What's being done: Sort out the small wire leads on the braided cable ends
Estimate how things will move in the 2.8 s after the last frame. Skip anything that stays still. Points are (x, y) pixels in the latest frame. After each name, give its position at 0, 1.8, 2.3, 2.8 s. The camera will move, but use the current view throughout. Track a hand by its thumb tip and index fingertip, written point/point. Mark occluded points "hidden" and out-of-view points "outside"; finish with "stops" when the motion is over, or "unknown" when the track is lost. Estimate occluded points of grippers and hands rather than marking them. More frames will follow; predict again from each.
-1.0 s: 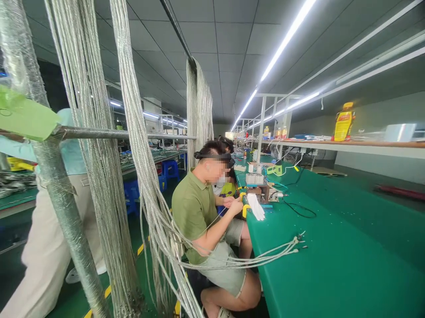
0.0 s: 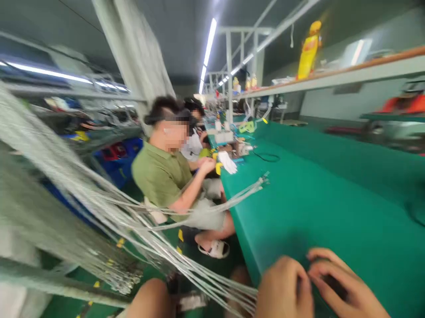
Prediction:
left hand: (307, 280)/(311, 283) (305, 280)/(314, 293) (258, 158)/(271, 152) (304, 277)/(307, 285)

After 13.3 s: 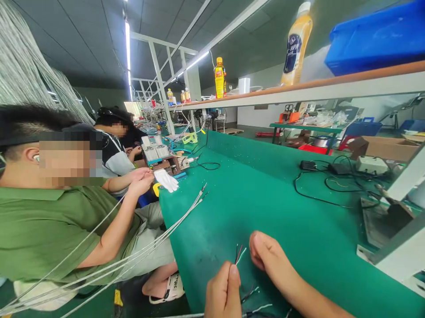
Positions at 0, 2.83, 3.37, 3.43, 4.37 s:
braided silver cable with small wire leads: (237, 261) (239, 268) (241, 276) stops
left hand: (236, 267)/(239, 291) (239, 268)/(240, 298) (238, 269)/(238, 296) (239, 270)/(239, 298) (237, 271)/(237, 302)
right hand: (258, 236)/(258, 257) (244, 280)/(239, 282) (245, 279)/(242, 277) (246, 281)/(242, 277) (251, 261)/(259, 263)

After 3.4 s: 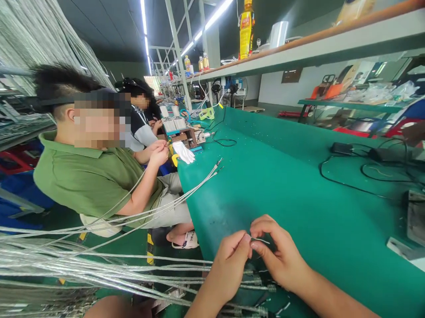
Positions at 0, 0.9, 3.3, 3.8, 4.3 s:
right hand: (255, 245)/(253, 241) (263, 229)/(272, 233) unknown

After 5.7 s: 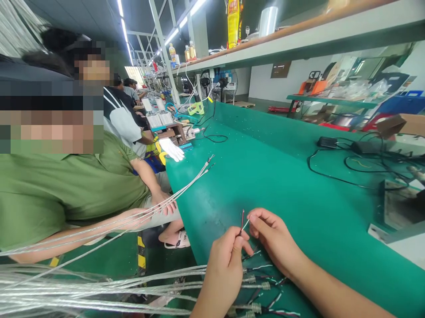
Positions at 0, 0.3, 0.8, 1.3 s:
right hand: (251, 216)/(249, 224) (245, 229)/(244, 228) (243, 226)/(246, 227) (243, 230)/(245, 229)

